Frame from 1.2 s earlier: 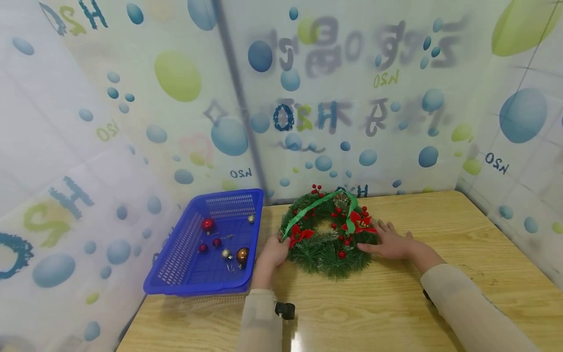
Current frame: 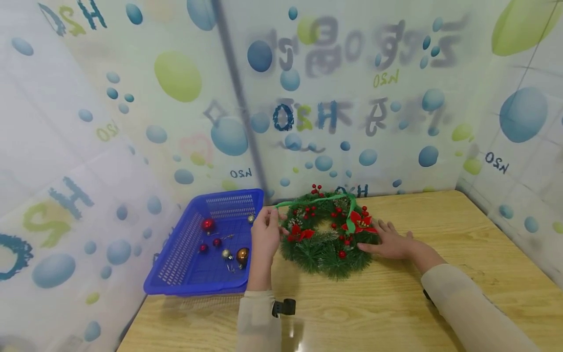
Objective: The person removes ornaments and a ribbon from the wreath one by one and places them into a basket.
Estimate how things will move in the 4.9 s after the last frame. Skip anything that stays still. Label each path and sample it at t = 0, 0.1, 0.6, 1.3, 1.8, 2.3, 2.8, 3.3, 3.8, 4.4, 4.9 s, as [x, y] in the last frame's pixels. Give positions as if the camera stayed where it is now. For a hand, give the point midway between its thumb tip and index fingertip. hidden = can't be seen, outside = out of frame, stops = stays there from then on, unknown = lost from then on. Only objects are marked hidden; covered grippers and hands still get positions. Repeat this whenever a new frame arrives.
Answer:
green ribbon: [320, 200] [318, 202] [320, 202] [306, 205] [289, 219] [275, 220] [250, 219] [230, 224] [224, 230] [250, 238] [252, 237]
left hand: [275, 212] [271, 212] [274, 213] [253, 200] [244, 192] [217, 195] [172, 203] [125, 217] [115, 228] [180, 219] [178, 220]

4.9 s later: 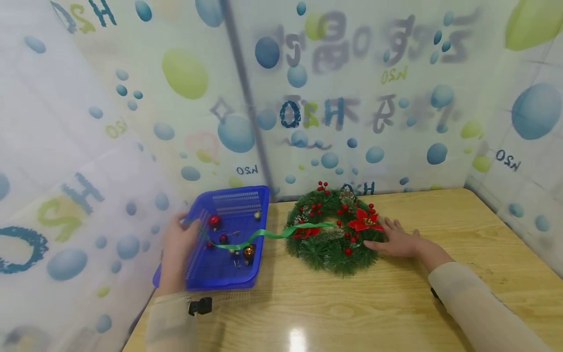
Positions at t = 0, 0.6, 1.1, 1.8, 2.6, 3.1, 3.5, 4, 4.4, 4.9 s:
green Christmas wreath with red flowers: [334, 231] [334, 231] [334, 231] [334, 231] [334, 231] [329, 230] [328, 230] [323, 231] [324, 230] [340, 231]
left hand: [186, 216] [245, 206] [307, 214] [307, 222] [299, 219] [298, 211] [305, 210] [314, 211] [311, 212] [304, 214]

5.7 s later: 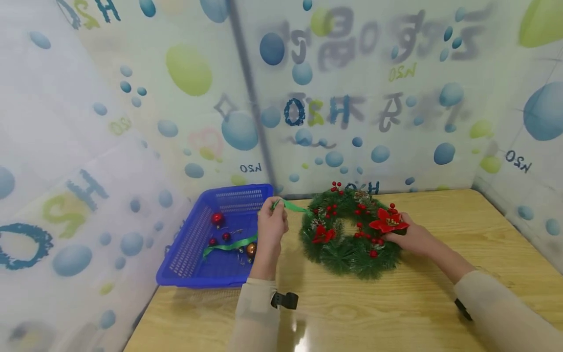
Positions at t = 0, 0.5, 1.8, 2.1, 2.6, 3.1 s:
green ribbon: [251, 240] [255, 232] [233, 242] [235, 243] [228, 247] [228, 247]
left hand: [278, 202] [247, 189] [209, 196] [214, 204] [211, 209] [214, 205]
right hand: [388, 224] [389, 224] [387, 232] stops

